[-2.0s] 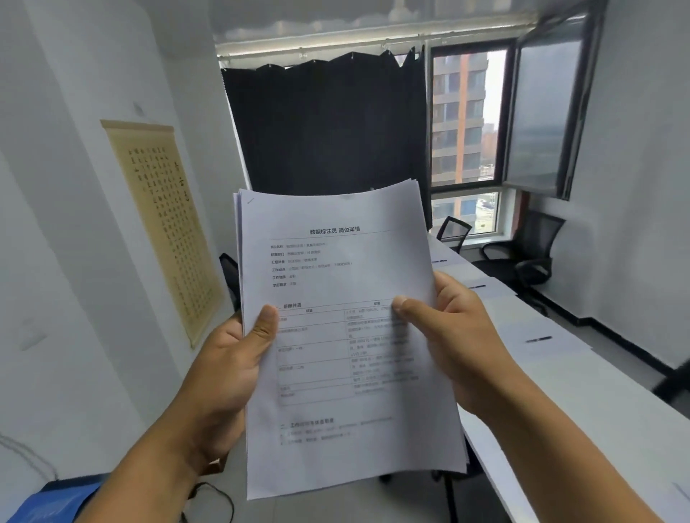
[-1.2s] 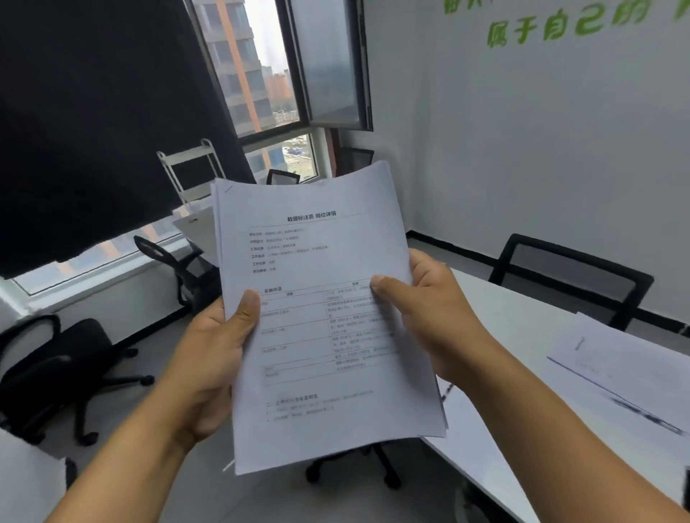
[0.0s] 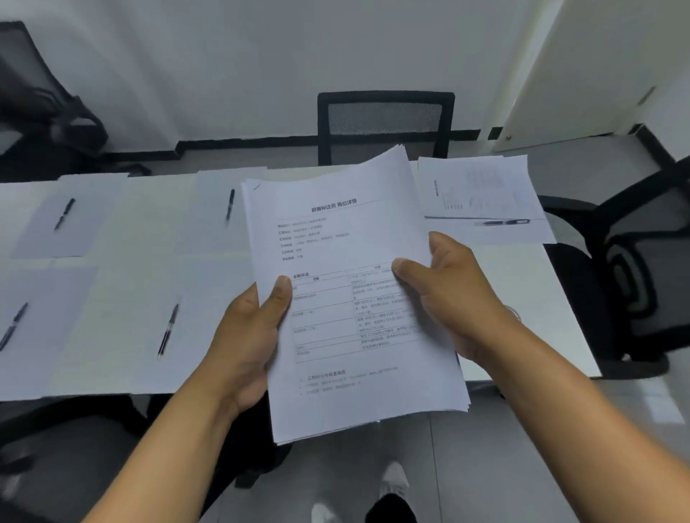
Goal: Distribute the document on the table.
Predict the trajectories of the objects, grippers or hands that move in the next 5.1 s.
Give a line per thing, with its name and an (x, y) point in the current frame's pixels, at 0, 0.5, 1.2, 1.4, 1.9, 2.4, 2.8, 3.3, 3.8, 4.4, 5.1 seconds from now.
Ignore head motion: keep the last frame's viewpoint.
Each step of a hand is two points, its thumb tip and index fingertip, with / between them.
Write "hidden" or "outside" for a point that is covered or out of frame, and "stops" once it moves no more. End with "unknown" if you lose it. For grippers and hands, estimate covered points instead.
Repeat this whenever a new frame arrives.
stack of printed documents: (347, 297) (378, 304) (370, 317) (367, 318) (314, 336) (341, 336) (344, 331) (361, 322) (363, 322) (356, 323) (312, 314)
stapled printed document: hidden hidden hidden hidden (371, 300) (392, 287) (405, 278) (410, 278) (408, 280) (354, 336) (354, 336)
left hand: (287, 273)/(308, 272) (339, 306)/(348, 296) (336, 314)/(342, 306) (325, 309)/(336, 303) (314, 314)/(328, 309) (311, 318)/(324, 312) (305, 316)/(317, 311) (321, 305)/(334, 301) (323, 305)/(336, 302) (312, 305)/(327, 302) (247, 301)/(271, 292)
right hand: (398, 261)/(392, 250) (416, 284)/(413, 279) (407, 301)/(399, 295) (405, 304)/(408, 294) (414, 307)/(415, 307) (448, 302)/(453, 305) (464, 300)/(470, 306) (463, 300)/(469, 305) (464, 300)/(470, 304) (461, 294)/(475, 279) (363, 277)/(381, 291)

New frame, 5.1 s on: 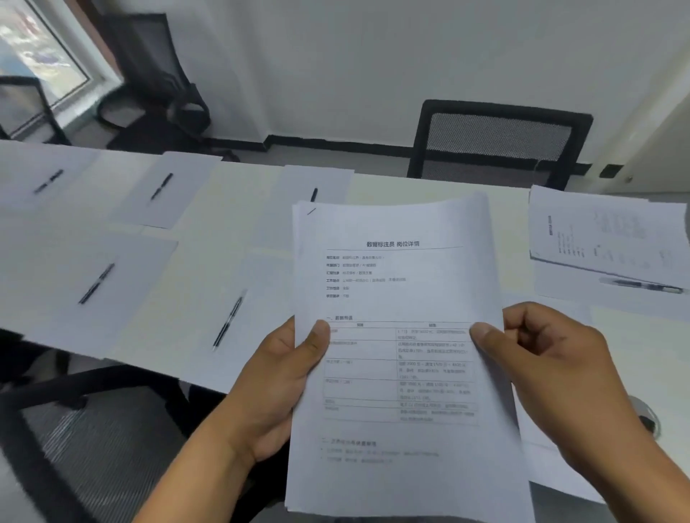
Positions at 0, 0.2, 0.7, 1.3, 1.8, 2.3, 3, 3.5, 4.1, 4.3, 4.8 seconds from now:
stack of printed documents: (399, 358) (356, 358) (119, 381) (23, 392) (156, 353) (192, 340) (197, 330) (191, 329) (177, 331) (197, 332) (197, 336)
stapled printed document: hidden hidden hidden hidden hidden hidden hidden (220, 336) (295, 342) (328, 348) (335, 344)
left hand: (325, 322)/(352, 317) (273, 324)/(301, 314) (2, 343)/(78, 321) outside/(12, 329) (105, 316)/(141, 312) (148, 305)/(176, 305) (156, 305)/(184, 303) (156, 303)/(182, 303) (152, 306)/(176, 304) (155, 307)/(179, 307) (157, 308)/(183, 310)
right hand: (476, 327)/(495, 350) (436, 317)/(449, 333) (197, 317)/(236, 337) (102, 360)/(117, 383) (220, 327)/(220, 347) (245, 324)/(244, 338) (238, 318)/(245, 323) (242, 319)/(263, 325) (310, 319)/(319, 320) (337, 321)/(340, 317) (357, 323)/(357, 330)

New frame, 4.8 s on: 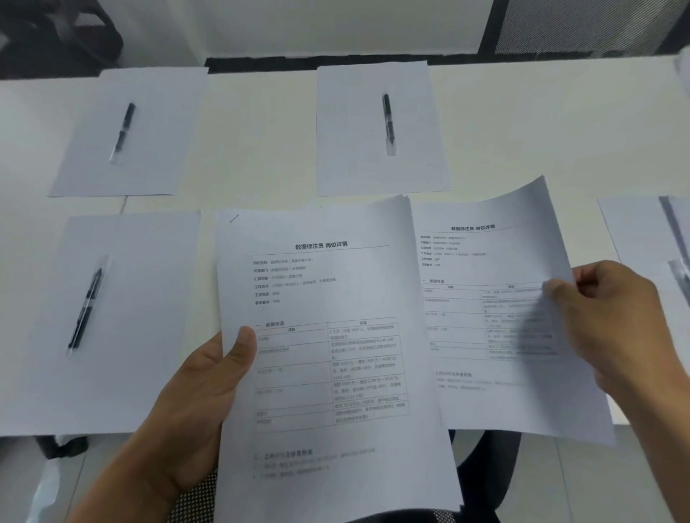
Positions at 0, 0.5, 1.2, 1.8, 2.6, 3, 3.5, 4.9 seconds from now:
stack of printed documents: (328, 358) (347, 352) (372, 352) (431, 357) hidden hidden hidden outside
stapled printed document: (494, 313) (503, 310) (524, 311) (210, 261) stops
left hand: (247, 331)/(280, 321) (263, 322)/(295, 314) (289, 321)/(321, 312) (284, 309)/(339, 296) unknown
right hand: (552, 278)/(557, 289) (550, 269)/(560, 271) (550, 275)/(551, 283) (532, 306)/(574, 342) unknown

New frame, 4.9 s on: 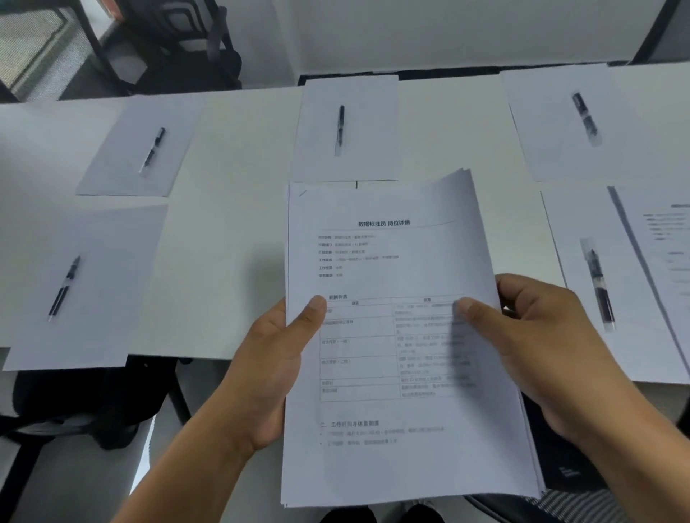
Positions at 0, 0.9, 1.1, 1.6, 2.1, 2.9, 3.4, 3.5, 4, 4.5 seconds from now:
stack of printed documents: (394, 334) (280, 334) (277, 344) (300, 315) (322, 308) (352, 305) (365, 304) (365, 303) (366, 306) (344, 328)
stapled printed document: hidden (389, 302) (393, 308) (431, 302) (472, 302) (482, 297) (478, 227) stops
left hand: (321, 299)/(344, 289) (291, 267)/(318, 265) (283, 276)/(311, 273) (280, 272)/(305, 268) (257, 273)/(283, 266) (287, 270)/(316, 263) (298, 265)/(328, 260) (297, 263)/(328, 259) (273, 266)/(312, 254) (225, 298)/(271, 273)
right hand: (461, 295)/(454, 285) (446, 273)/(449, 281) (444, 274)/(439, 277) (477, 264)/(483, 264) (503, 273)/(513, 272) (484, 260)/(492, 255) (464, 252)/(478, 309) (461, 251)/(488, 308) (446, 264)/(465, 301) (438, 271)/(464, 307)

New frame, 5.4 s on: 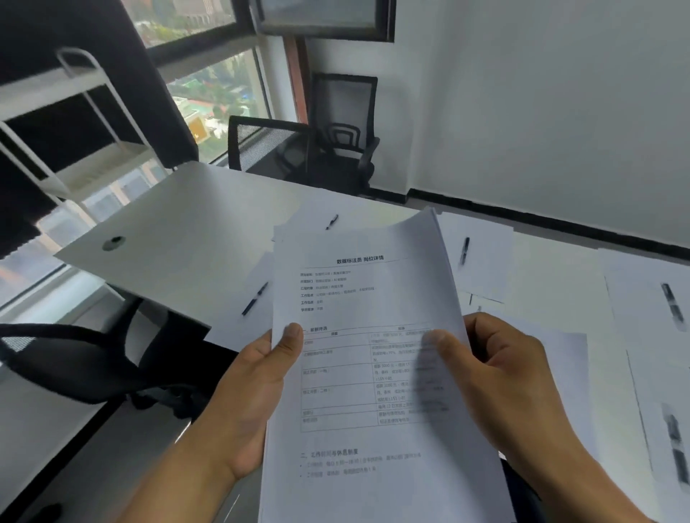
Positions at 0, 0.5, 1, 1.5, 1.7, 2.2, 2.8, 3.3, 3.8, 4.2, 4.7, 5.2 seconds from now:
stack of printed documents: (375, 369) (234, 313) (200, 256) (197, 163) (199, 162) (120, 84) (136, 129) (236, 231) (253, 273) (260, 287) (254, 294) (218, 295)
stapled printed document: hidden hidden hidden hidden hidden hidden hidden hidden hidden hidden (263, 294) (290, 316)
left hand: (297, 322)/(325, 321) (152, 264)/(195, 261) (134, 203)/(170, 202) (126, 104)/(165, 109) (133, 99)/(164, 101) (62, 10)/(101, 23) (91, 77)/(130, 87) (206, 202)/(224, 207) (225, 250)/(239, 255) (236, 263)/(250, 267) (232, 263)/(248, 271) (226, 269)/(241, 277)
right hand: (442, 335)/(448, 354) (298, 285)/(313, 313) (265, 222)/(267, 237) (265, 125)/(254, 136) (266, 131)/(266, 147) (174, 61)/(173, 75) (169, 107)/(188, 127) (269, 219)/(270, 230) (284, 271)/(285, 277) (292, 285)/(293, 285) (302, 292)/(304, 295) (320, 307)/(319, 314)

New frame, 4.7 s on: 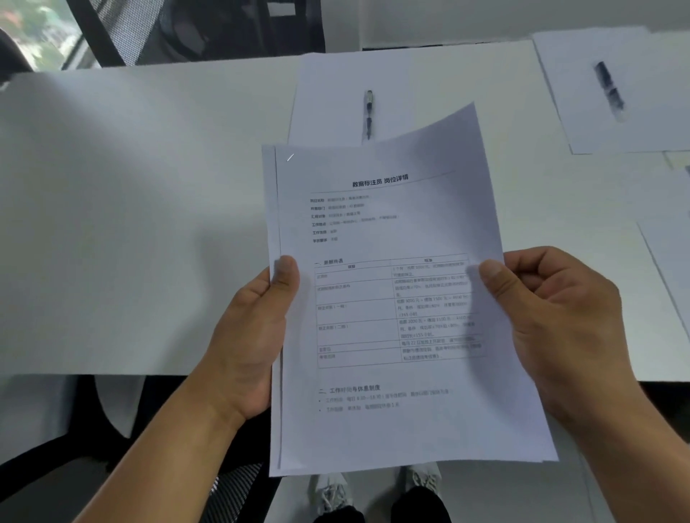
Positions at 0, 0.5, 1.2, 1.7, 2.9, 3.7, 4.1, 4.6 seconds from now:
stack of printed documents: (377, 302) (295, 334) (322, 331) (328, 324) (445, 250) hidden hidden hidden
stapled printed document: (397, 293) (434, 305) (480, 304) (475, 298) (588, 175) hidden hidden hidden
left hand: (288, 255)/(328, 256) (283, 274)/(319, 274) (254, 279)/(294, 277) (251, 272)/(295, 266) (327, 136)/(382, 149) unknown
right hand: (488, 260)/(492, 266) (522, 273)/(522, 288) (550, 270)/(560, 279) (545, 266)/(549, 272) (573, 242)/(531, 273) unknown

